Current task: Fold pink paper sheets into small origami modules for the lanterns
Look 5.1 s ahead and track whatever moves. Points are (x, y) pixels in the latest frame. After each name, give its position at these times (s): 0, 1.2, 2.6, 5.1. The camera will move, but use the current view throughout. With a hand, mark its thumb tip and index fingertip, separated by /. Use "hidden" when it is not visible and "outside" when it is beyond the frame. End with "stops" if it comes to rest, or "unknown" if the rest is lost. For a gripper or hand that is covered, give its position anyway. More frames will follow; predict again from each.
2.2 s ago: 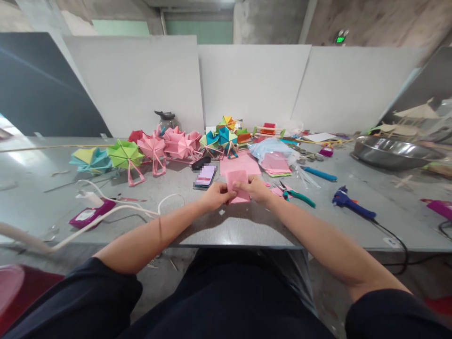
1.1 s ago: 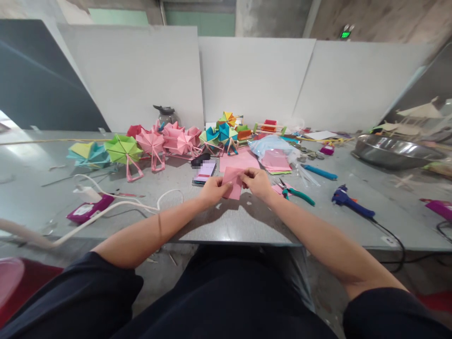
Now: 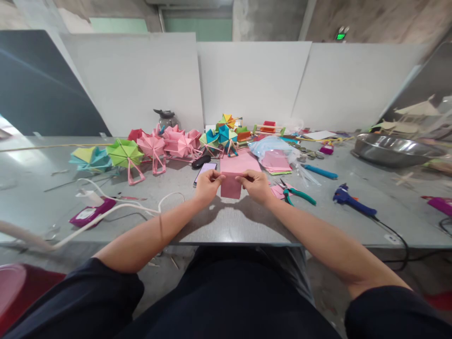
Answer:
creased pink paper sheet: (231, 186) (232, 169) (234, 174) (234, 187)
left hand: (225, 176)/(221, 180) (230, 177)/(225, 183) (237, 187)/(231, 176) unknown
right hand: (233, 176)/(239, 183) (232, 177)/(241, 185) (237, 173)/(243, 178) (246, 181)/(246, 173)

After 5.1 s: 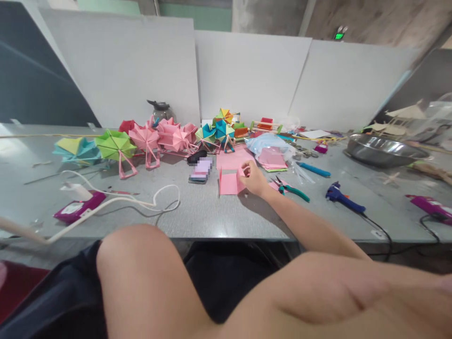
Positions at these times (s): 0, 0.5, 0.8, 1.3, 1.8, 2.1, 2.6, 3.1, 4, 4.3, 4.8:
creased pink paper sheet: (230, 184) (229, 185) (229, 187) (240, 194) (240, 197) (237, 195) (230, 198) (226, 200) (228, 204) stops
right hand: (241, 178)/(242, 170) (241, 180)/(241, 171) (241, 181)/(241, 171) (242, 195)/(238, 176) (240, 199)/(238, 184) (240, 200)/(237, 184) (240, 199)/(240, 187) (242, 196)/(261, 194) (249, 223)/(253, 225) (249, 221)/(251, 223) (244, 217)/(242, 218)

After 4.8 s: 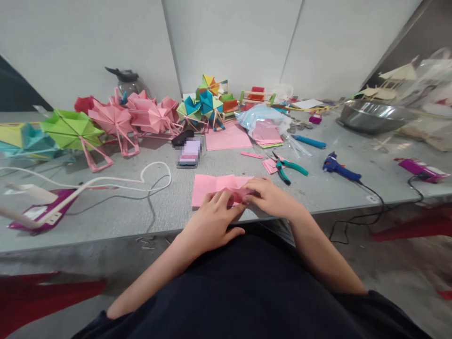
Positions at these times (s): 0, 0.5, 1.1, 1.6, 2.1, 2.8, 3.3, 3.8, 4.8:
left hand: (242, 232)/(245, 207) (241, 220)/(238, 200) (240, 220)/(236, 197) (242, 221)/(237, 200) (243, 220)/(237, 193) (242, 223)/(243, 201) (240, 232)/(249, 199) (241, 221)/(236, 193) (244, 222)/(238, 198)
right hand: (242, 198)/(240, 199) (233, 196)/(231, 192) (231, 196)/(227, 185) (230, 191)/(225, 186) (237, 185)/(230, 182) (244, 194)/(233, 180) (240, 194)/(234, 183) (238, 194)/(236, 188) (239, 197)/(232, 194)

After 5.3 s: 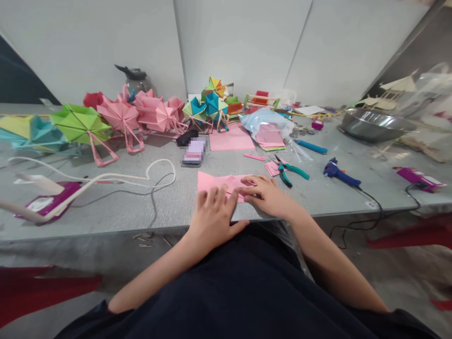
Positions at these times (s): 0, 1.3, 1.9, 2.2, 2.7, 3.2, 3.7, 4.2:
creased pink paper sheet: (225, 185) (227, 189) (232, 203) (242, 187) (242, 189) (241, 191) stops
left hand: (246, 221)/(235, 191) (233, 226)/(239, 202) (229, 221)/(238, 216) (253, 220)/(253, 192) (239, 209)/(222, 177) (225, 216)/(232, 204) (230, 217)/(232, 216) (229, 214)/(235, 202)
right hand: (242, 197)/(234, 193) (247, 217)/(243, 204) (245, 227)/(248, 228) (264, 204)/(257, 204) (240, 222)/(233, 216) (239, 228)/(233, 218) (240, 229)/(230, 220) (232, 236)/(232, 213)

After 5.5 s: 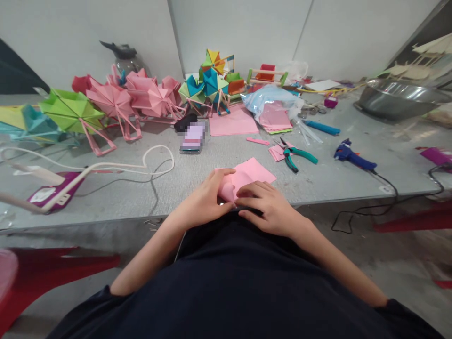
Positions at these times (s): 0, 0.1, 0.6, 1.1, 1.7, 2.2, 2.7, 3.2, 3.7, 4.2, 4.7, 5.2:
creased pink paper sheet: (244, 179) (245, 178) (241, 177) (234, 181) (234, 180) stops
left hand: (235, 203)/(237, 175) (232, 203)/(235, 174) (224, 204)/(230, 177) (224, 196)/(233, 196) (227, 191)/(230, 196) (228, 189)/(226, 168) (229, 192)/(230, 196) (232, 221)/(237, 201) (229, 223)/(236, 201) (224, 221)/(230, 198) (213, 218)/(223, 189) (220, 212)/(226, 194)
right hand: (239, 211)/(232, 205) (237, 212)/(231, 201) (233, 219)/(231, 196) (248, 209)/(248, 208) (251, 204)/(255, 207) (252, 202)/(254, 204) (251, 202)/(253, 205) (251, 202)/(252, 205) (251, 202)/(253, 205) (250, 204)/(253, 207) (246, 202)/(252, 207) (244, 200)/(247, 204)

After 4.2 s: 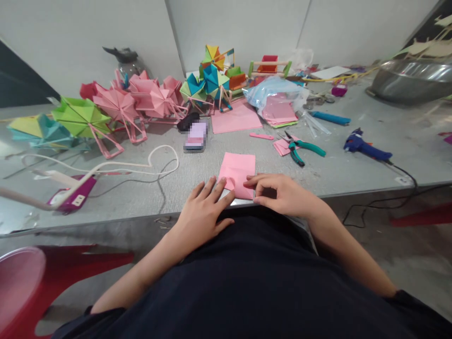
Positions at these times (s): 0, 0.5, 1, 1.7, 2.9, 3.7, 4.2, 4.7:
creased pink paper sheet: (237, 175) (237, 174) (237, 174) (238, 173) (241, 174) (238, 161) (222, 146) (226, 156)
left hand: (229, 218)/(234, 194) (219, 215)/(227, 186) (225, 209)/(231, 191) (237, 213)/(243, 188) (245, 219)/(241, 181) (237, 163)/(235, 166) (230, 143)/(214, 142) unknown
right hand: (254, 200)/(258, 203) (251, 198)/(257, 203) (248, 196)/(251, 200) (248, 196)/(249, 199) (251, 210)/(243, 201) (258, 165)/(255, 168) (240, 125)/(242, 134) (245, 131)/(246, 138)

